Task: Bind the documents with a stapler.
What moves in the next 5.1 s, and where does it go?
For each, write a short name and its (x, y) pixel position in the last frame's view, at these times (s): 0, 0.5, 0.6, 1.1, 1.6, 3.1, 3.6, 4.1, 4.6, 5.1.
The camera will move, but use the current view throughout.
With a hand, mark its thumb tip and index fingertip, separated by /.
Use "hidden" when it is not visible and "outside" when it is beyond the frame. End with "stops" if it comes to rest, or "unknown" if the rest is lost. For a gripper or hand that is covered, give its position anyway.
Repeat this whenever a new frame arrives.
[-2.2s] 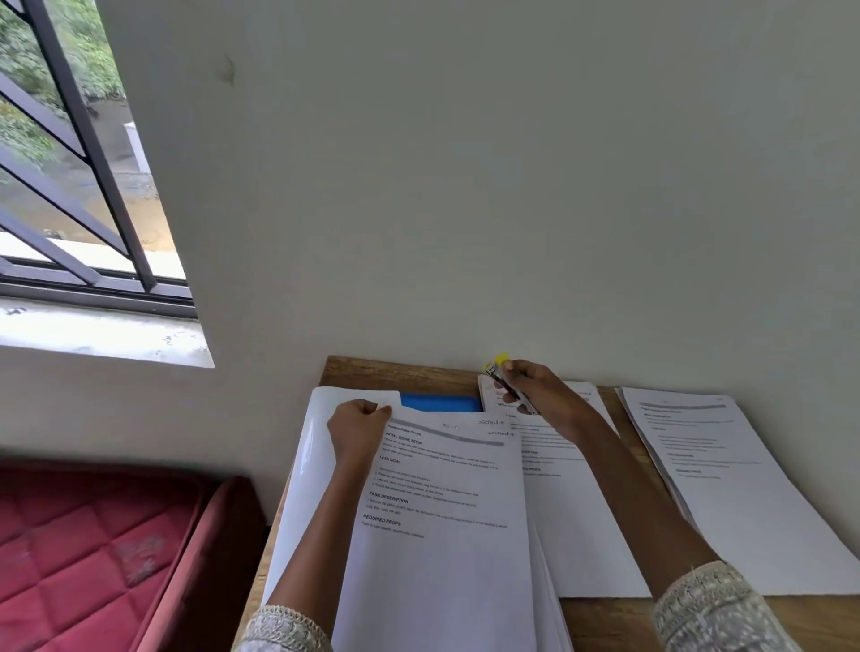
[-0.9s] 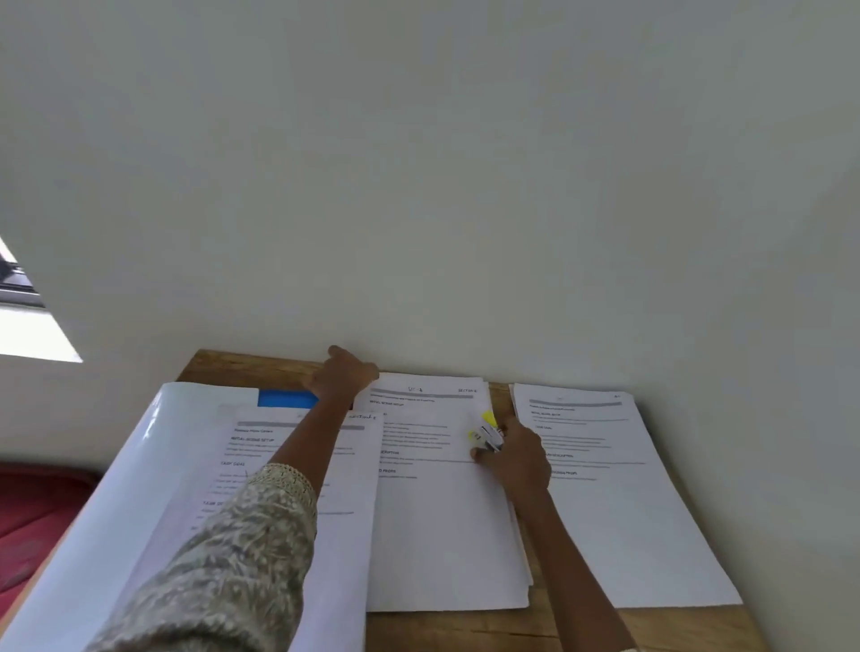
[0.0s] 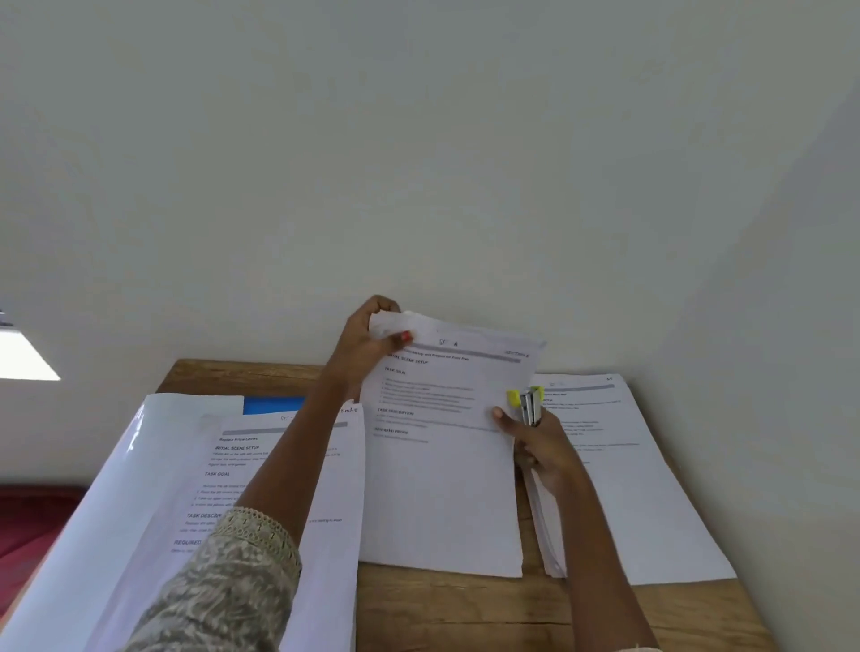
yellow and silver stapler: (528, 406) (636, 390) (627, 406) (572, 421) (555, 418) (434, 355) (426, 366) (429, 368) (424, 361) (432, 344)
stack of printed sheets: (443, 450) (508, 359) (508, 378) (483, 394) (446, 442) (455, 519) (460, 525) (461, 524) (452, 519) (454, 516)
left hand: (416, 335)/(399, 320) (468, 352)/(467, 319) (466, 357)/(460, 335) (437, 397)/(430, 381) (372, 289)/(380, 297) (404, 356)/(416, 381) (406, 358)/(401, 375) (411, 349)/(412, 364) (444, 365)/(429, 365) (428, 390)/(422, 379)
right hand: (491, 412)/(514, 417) (582, 380)/(608, 403) (567, 395)/(603, 423) (525, 415)/(547, 439) (511, 447)/(558, 444) (426, 369)/(423, 357) (422, 360)/(418, 371) (425, 367)/(430, 373) (425, 360)/(424, 362) (427, 345)/(427, 355)

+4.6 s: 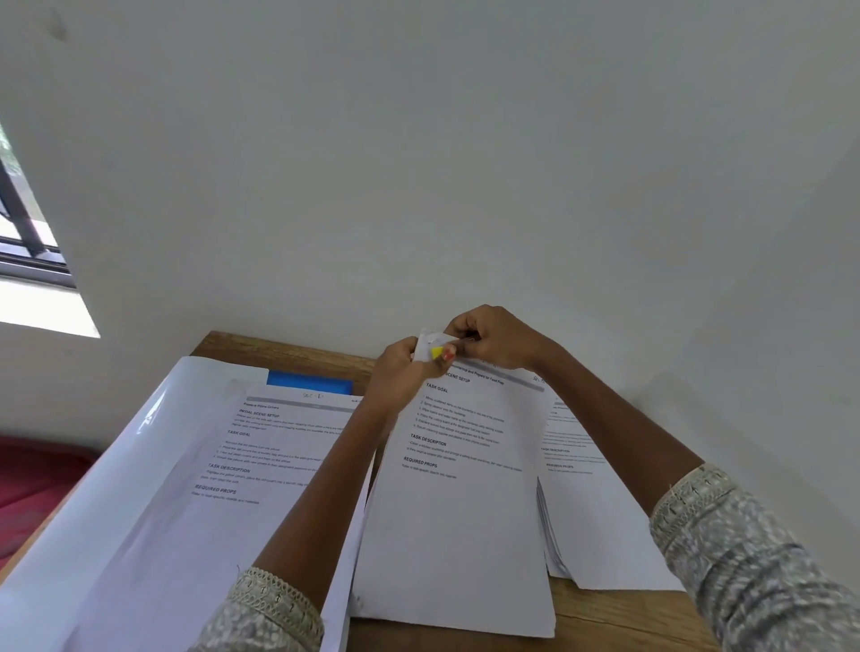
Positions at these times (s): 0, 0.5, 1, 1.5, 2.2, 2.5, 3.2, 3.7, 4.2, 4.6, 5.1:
yellow and silver stapler: (443, 350) (452, 335) (516, 326) (489, 374) (386, 474) (447, 451) (654, 451) (641, 455) (679, 406) (642, 423) (642, 438)
stack of printed sheets: (460, 484) (460, 487) (413, 477) (365, 419) (254, 516) (274, 477) stops
stack of printed sheets: (602, 497) (602, 497) (602, 497) (602, 497) (602, 497) (602, 497) (605, 483) (609, 493) (614, 394) (593, 400) (579, 399)
left hand: (464, 350)/(449, 353) (445, 376)/(440, 367) (389, 343)/(396, 334) (306, 302)/(308, 306) (237, 360)/(235, 378) (334, 340)/(332, 348) (534, 420)/(527, 422) (561, 448)/(553, 436) (545, 374)/(542, 354) (529, 391)/(502, 361) (506, 395)/(494, 373)
right hand: (445, 348)/(443, 351) (448, 335)/(446, 346) (501, 289)/(496, 321) (468, 354)/(429, 371) (350, 484)/(364, 497) (416, 463)/(427, 466) (639, 456)/(652, 463) (636, 465)/(650, 473) (637, 396)/(641, 399) (602, 414)/(619, 426) (598, 421)/(622, 443)

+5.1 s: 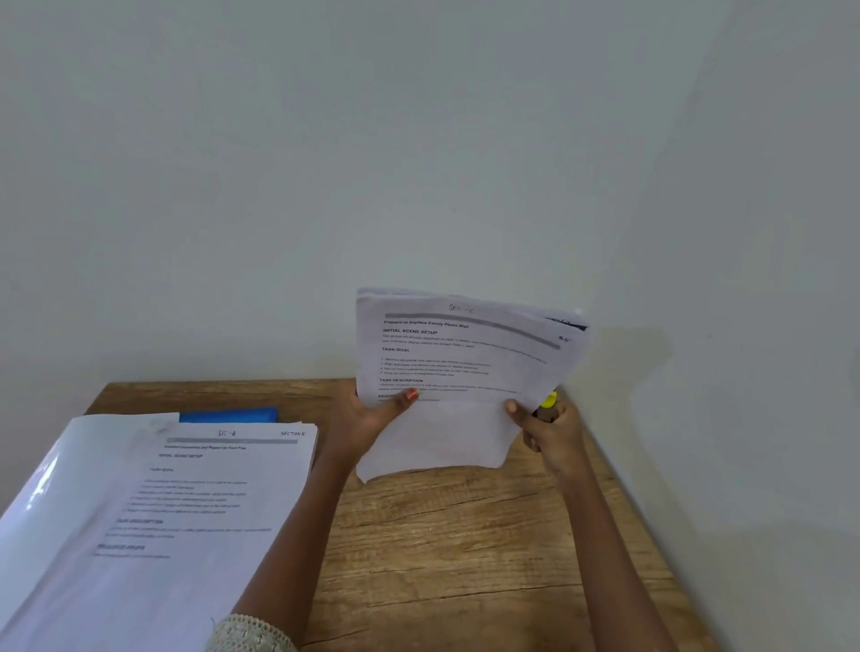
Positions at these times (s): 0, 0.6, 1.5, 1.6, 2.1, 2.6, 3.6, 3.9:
yellow and silver stapler: (547, 406) (540, 399) (443, 339) (448, 331) (466, 349) (460, 342) (471, 340) (468, 338)
stack of printed sheets: (457, 383) (435, 407) (426, 450) (419, 452) (429, 455) (431, 449) stops
left hand: (419, 391)/(403, 371) (377, 303)/(384, 302) (409, 327)/(403, 288) (413, 327)/(401, 280) (425, 330)/(392, 320) (428, 333)/(412, 323) (425, 338)/(419, 322) (437, 334)/(415, 324)
right hand: (507, 398)/(532, 414) (497, 407)/(507, 410) (448, 341)/(424, 299) (452, 334)/(426, 291) (459, 335)/(455, 320) (473, 328)/(443, 298) (463, 329)/(453, 315) (468, 331)/(445, 300)

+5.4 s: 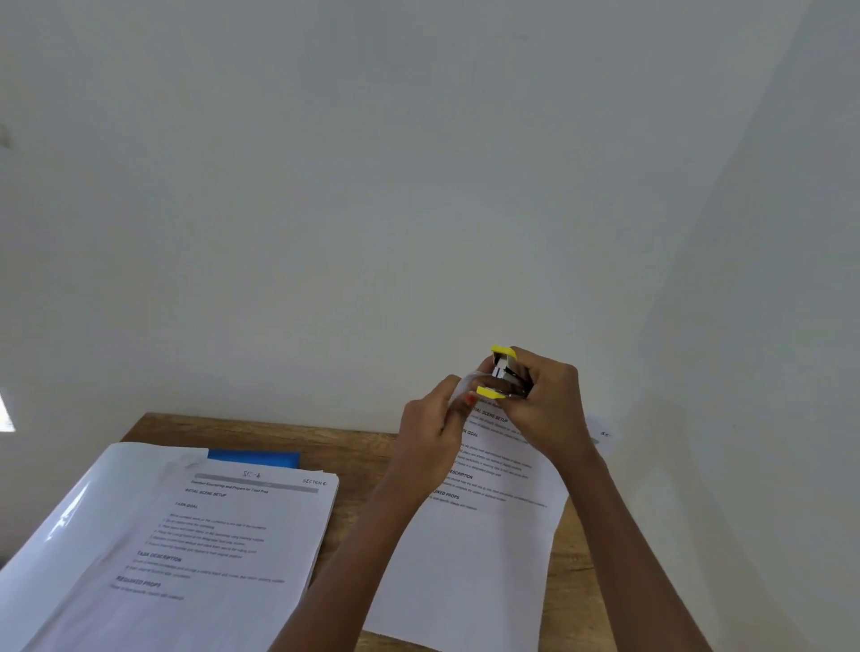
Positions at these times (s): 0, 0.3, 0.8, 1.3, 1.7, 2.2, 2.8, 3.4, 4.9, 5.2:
yellow and silver stapler: (505, 374) (504, 343) (495, 349) (501, 338) (498, 342) (498, 335) (496, 365) (502, 360) (495, 371) (489, 371)
stack of printed sheets: (477, 518) (471, 516) (476, 512) (483, 505) (481, 504) (483, 503) (473, 504) (484, 505) (497, 500) (493, 493)
left hand: (478, 388)/(473, 399) (447, 384)/(443, 416) (454, 381)/(452, 407) (462, 382)/(460, 402) (461, 379)/(463, 401) (458, 368)/(451, 401) (457, 375)/(457, 397) (459, 373)/(457, 402) (465, 373)/(459, 363) (497, 394)/(458, 380)
right hand: (478, 379)/(479, 358) (480, 360)/(472, 342) (484, 361)/(460, 331) (488, 359)/(470, 337) (491, 359)/(471, 346) (502, 346)/(471, 328) (488, 377)/(462, 350) (497, 371)/(470, 344) (486, 378)/(472, 365) (492, 375)/(470, 361)

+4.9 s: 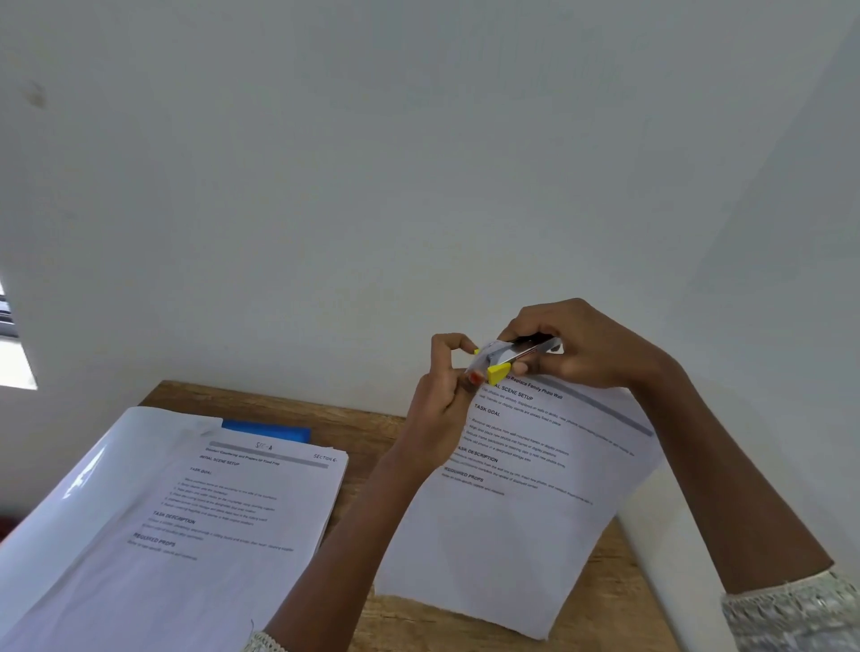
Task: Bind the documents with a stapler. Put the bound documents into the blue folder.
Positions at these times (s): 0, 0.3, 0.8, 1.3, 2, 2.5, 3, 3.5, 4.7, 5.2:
yellow and silver stapler: (515, 358) (508, 358) (481, 359) (561, 373) (561, 439) (561, 479) stops
stack of printed sheets: (215, 538) (215, 538) (215, 538) (215, 538) (215, 538) (215, 538) (215, 538) (215, 538) (215, 538) (165, 510)
stack of printed sheets: (511, 484) (506, 478) (477, 480) (454, 500) (455, 466) (464, 437) (353, 383) (66, 535) (131, 541) (137, 538)
left hand: (486, 357)/(479, 348) (516, 381)/(476, 365) (494, 373)/(468, 371) (429, 368)/(442, 373) (397, 360)/(411, 359) (438, 386)/(425, 381) (305, 350)/(308, 335) (15, 491)/(34, 469) (100, 435)/(106, 445) (111, 403)/(117, 413)
right hand: (506, 364)/(491, 350) (511, 362)/(490, 347) (490, 360)/(475, 346) (551, 374)/(551, 386) (530, 430)/(519, 436) (495, 456)/(506, 420) (389, 382)/(400, 372) (287, 500)/(329, 488) (351, 452)/(354, 447) (325, 431)/(331, 433)

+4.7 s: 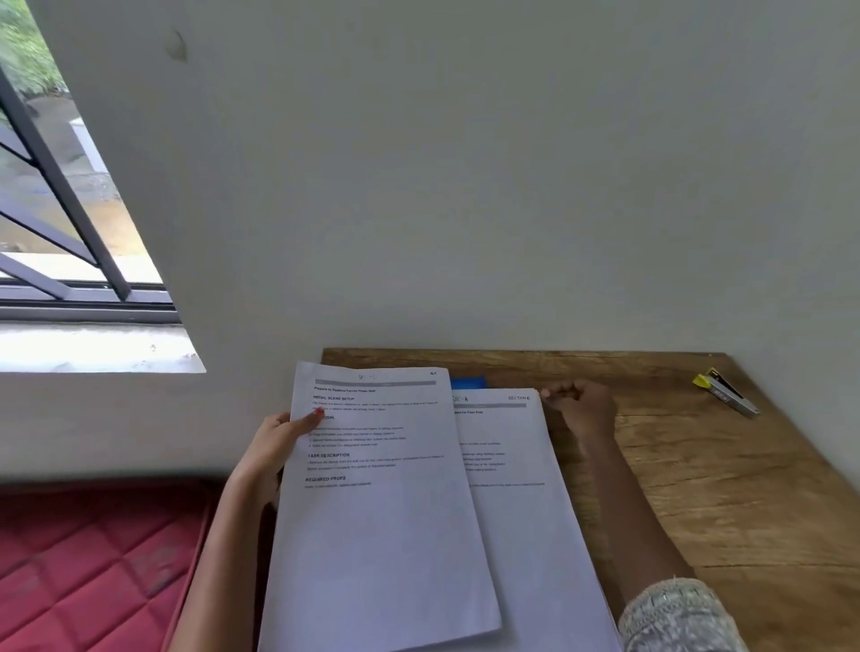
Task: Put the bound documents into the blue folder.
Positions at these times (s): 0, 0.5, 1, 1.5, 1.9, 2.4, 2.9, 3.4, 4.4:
stack of printed sheets: (524, 518) (521, 501) (525, 503) (556, 458) (631, 319) (415, 476) (411, 482) (393, 436) (336, 468)
stack of printed sheets: (376, 500) (381, 497) (377, 498) (383, 493) (384, 495) (314, 498) (308, 534) (408, 515) hidden
stack of printed sheets: hidden hidden hidden (522, 525) (522, 525) (522, 525) (522, 525) (522, 525) (499, 519)
left hand: (323, 415)/(328, 423) (318, 383)/(325, 392) (303, 391)/(310, 388) (304, 391)/(313, 390) (310, 394)/(292, 358) (317, 369)/(342, 394) (350, 411)/(350, 397) (348, 432)/(339, 425) (276, 426)/(291, 413)
right hand: (542, 396)/(546, 392) (514, 380)/(518, 381) (553, 415)/(566, 417) (615, 385)/(622, 383) (718, 326)/(734, 316) (462, 380)/(461, 376) (451, 384)/(452, 372) (463, 443)/(458, 434) (523, 448)/(542, 449)

